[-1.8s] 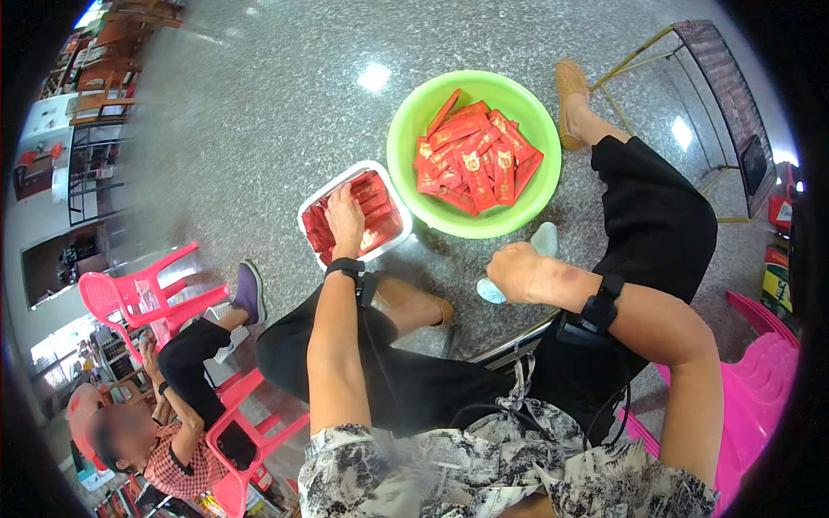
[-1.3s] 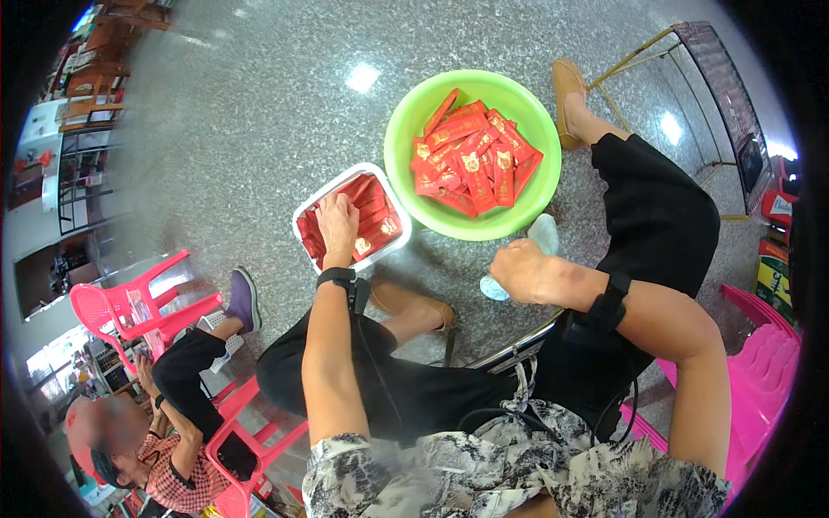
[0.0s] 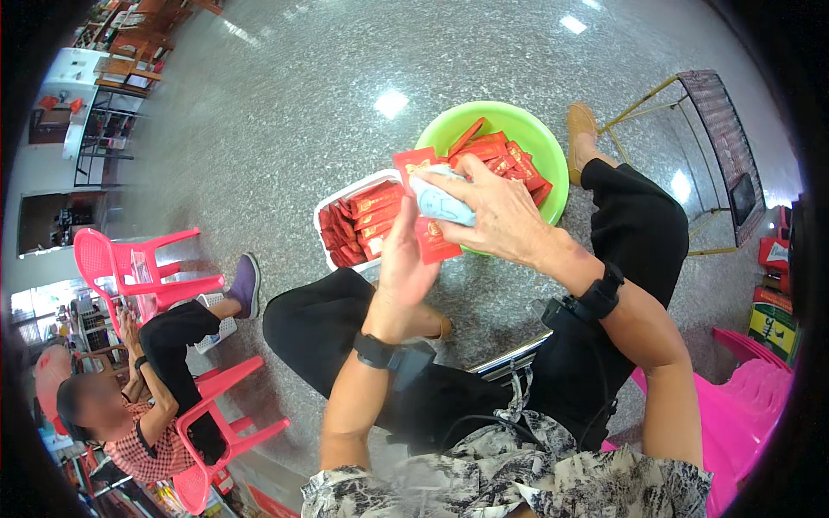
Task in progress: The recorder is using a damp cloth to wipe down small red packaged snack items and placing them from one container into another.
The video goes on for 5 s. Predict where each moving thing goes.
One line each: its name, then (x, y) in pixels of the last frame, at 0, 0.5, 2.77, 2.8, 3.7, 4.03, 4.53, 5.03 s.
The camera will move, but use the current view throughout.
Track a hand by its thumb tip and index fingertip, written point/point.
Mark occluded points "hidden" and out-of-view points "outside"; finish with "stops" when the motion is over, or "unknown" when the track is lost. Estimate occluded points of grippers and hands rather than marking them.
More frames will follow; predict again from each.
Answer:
light blue cloth: (440, 198) (428, 252) (463, 209) (464, 205) (449, 258) (565, 248) (525, 265) (562, 239)
red snack packet: (426, 205) (400, 195) (470, 268) (471, 266) (425, 217) (437, 229) (452, 185) hidden
left hand: (402, 200)/(430, 180) (380, 198)/(412, 176) (479, 242)/(469, 205) (480, 241)/(469, 203) (395, 193)/(433, 188) (411, 196)/(425, 195) (449, 192)/(443, 185) (376, 213)/(371, 195)
right hand: (445, 226)/(433, 175) (444, 276)/(414, 245) (453, 208)/(459, 188) (453, 207)/(459, 187) (473, 270)/(453, 251) (530, 279)/(521, 271) (538, 261)/(526, 256) (515, 263)/(512, 257)

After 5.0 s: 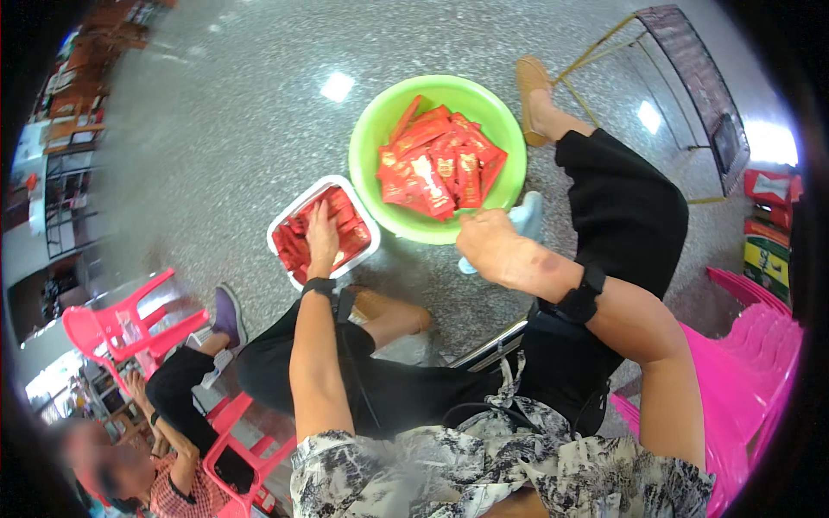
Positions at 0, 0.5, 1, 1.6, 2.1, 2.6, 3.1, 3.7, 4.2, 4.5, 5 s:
light blue cloth: (526, 216) (495, 219) (469, 200) (352, 266) (363, 229) (355, 162) (355, 264) (420, 213) (378, 238) (386, 274) (529, 228)
red snack packet: hidden hidden (285, 217) (345, 219) (368, 266) (352, 258) (369, 243) (385, 255) (379, 220) (371, 214) (383, 235)
left hand: (332, 218)/(323, 200) (326, 225)/(318, 207) (278, 208)/(289, 204) (308, 225)/(358, 208) (325, 232)/(374, 222) (338, 240)/(359, 221) (318, 241)/(354, 220) (368, 246)/(382, 227) (348, 221)/(375, 204) (346, 212)/(384, 189) (371, 223)/(380, 214)
right hand: (479, 251)/(474, 245) (454, 256)/(453, 247) (413, 227)/(414, 219) (376, 272)/(356, 253) (354, 210)/(337, 187) (367, 176)/(362, 150) (374, 268)/(356, 252) (402, 189)/(407, 165) (390, 252)/(372, 226) (415, 283)/(378, 269) (484, 266)/(479, 260)

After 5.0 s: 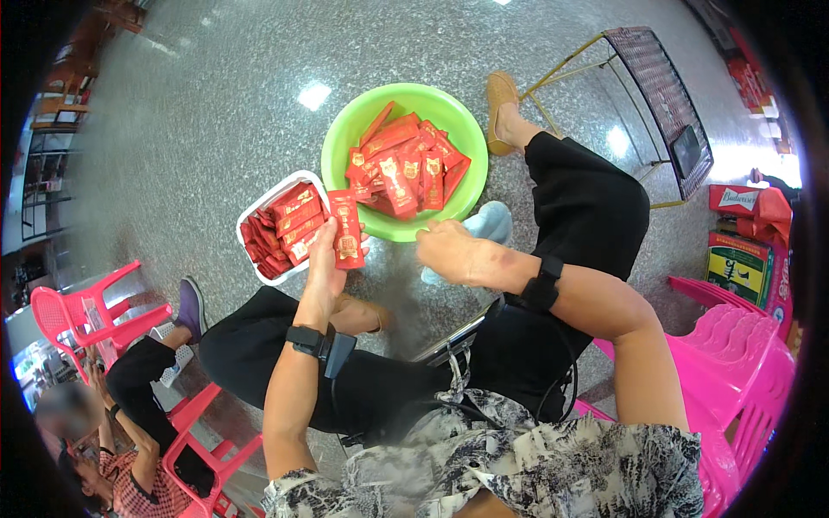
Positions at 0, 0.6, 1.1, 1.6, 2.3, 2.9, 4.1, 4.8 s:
light blue cloth: (487, 225) (484, 218) (458, 218) (451, 204) (460, 195) (340, 215) (380, 190) (341, 249)
red snack packet: (346, 229) (369, 173) hidden hidden hidden hidden hidden hidden
red snack packet: hidden hidden hidden hidden (312, 233) (274, 212) (331, 227) (324, 204)
left hand: (335, 216)/(344, 210) (372, 186)/(361, 165) (301, 238)/(289, 214) (302, 232)/(295, 219) (301, 228)/(297, 220) (255, 205)/(282, 195) (331, 212)/(333, 193) (288, 178)/(312, 155)
right hand: (443, 261)/(438, 256) (459, 258)/(452, 251) (441, 263)/(431, 256) (424, 244)/(418, 241) (426, 231)/(414, 225) (363, 229)/(340, 207) (352, 190)/(355, 169) (346, 257)/(334, 235)

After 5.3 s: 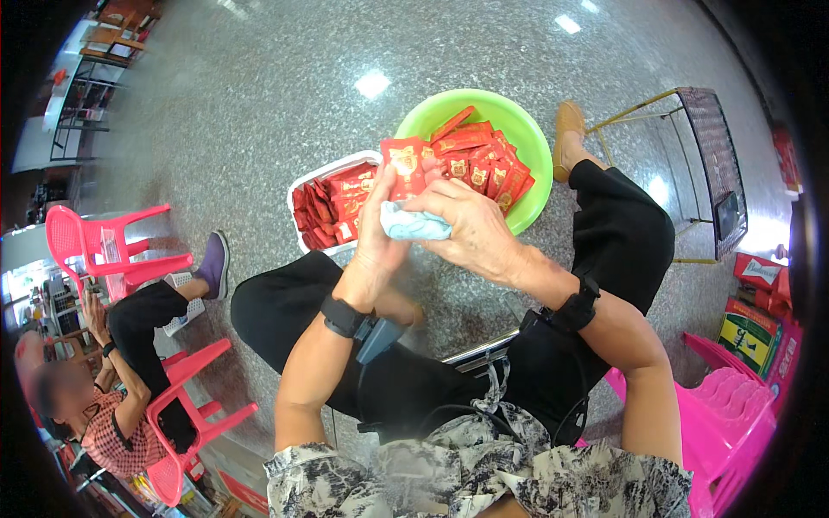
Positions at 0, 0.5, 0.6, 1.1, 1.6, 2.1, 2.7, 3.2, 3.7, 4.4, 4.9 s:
light blue cloth: (414, 224) (414, 213) (412, 209) (436, 190) (499, 165) (542, 226) (519, 188) (444, 193) (450, 197) stops
red snack packet: (405, 175) (416, 176) (414, 180) (422, 196) (447, 180) hidden hidden hidden hidden hidden hidden
left hand: (386, 165)/(412, 154) (383, 164)/(415, 156) (383, 167)/(419, 162) (402, 164)/(436, 162) (444, 178)/(453, 163) (474, 175)/(455, 128) (316, 92)/(380, 53) unknown
right hand: (426, 236)/(412, 208) (423, 223)/(418, 193) (425, 220)/(418, 194) (438, 185)/(446, 159) (497, 149)/(501, 129) (541, 182)/(541, 174) (527, 192)/(521, 167) (454, 192)/(443, 169) (458, 195)/(447, 173) (459, 195)/(450, 180) (458, 200)/(448, 180)

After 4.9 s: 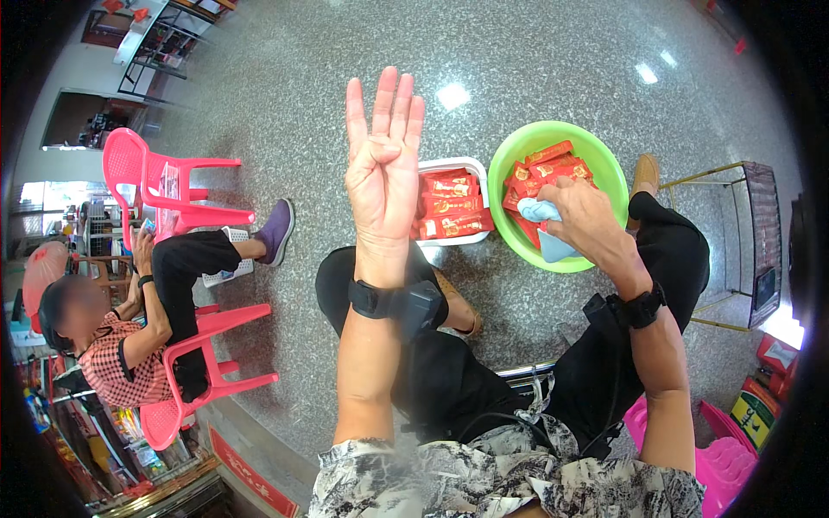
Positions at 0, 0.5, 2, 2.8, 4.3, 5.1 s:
light blue cloth: (547, 223) (546, 223) (552, 223) (564, 216) (545, 180) (492, 208)
red snack packet: hidden hidden hidden (447, 220) (508, 219) (499, 168)
right hand: (552, 222)/(547, 202) (552, 222)/(547, 202) (559, 221)/(551, 201) (579, 226)/(575, 203) (548, 163)/(555, 137) (504, 234)/(500, 197)

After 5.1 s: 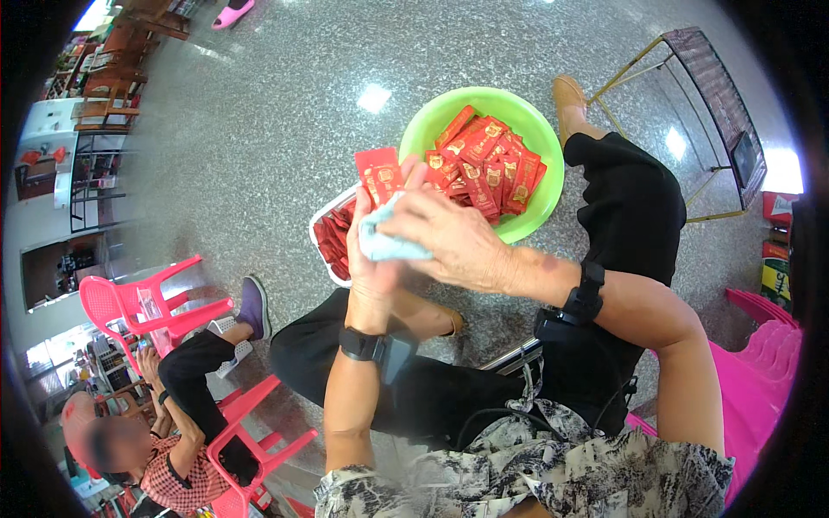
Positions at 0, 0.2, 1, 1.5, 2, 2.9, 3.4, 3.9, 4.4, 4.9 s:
light blue cloth: (386, 234) (388, 257) (430, 247) (420, 164) (399, 244) (533, 233) (539, 234) (525, 233) (393, 235) (436, 140)
red snack packet: (382, 188) (377, 193) (379, 220) (422, 227) (403, 211) (485, 186) hidden hidden hidden hidden
red snack packet: hidden hidden hidden hidden hidden hidden (365, 211) (362, 216) (404, 239) (386, 236)
left hand: (360, 186)/(401, 159) (343, 185)/(391, 158) (373, 202)/(372, 187) (404, 199)/(415, 177) (384, 198)/(416, 177) (464, 163)/(459, 155) (380, 223)/(370, 212) (371, 227)/(367, 221) (402, 240)/(398, 210) (378, 230)/(388, 189)
right hand: (412, 252)/(389, 221) (417, 278)/(385, 252) (447, 254)/(424, 234) (424, 186)/(418, 152) (416, 258)/(402, 231) (508, 275)/(500, 269) (515, 282)/(505, 270) (490, 275)/(480, 264) (409, 242)/(392, 218) (426, 150)/(429, 121)

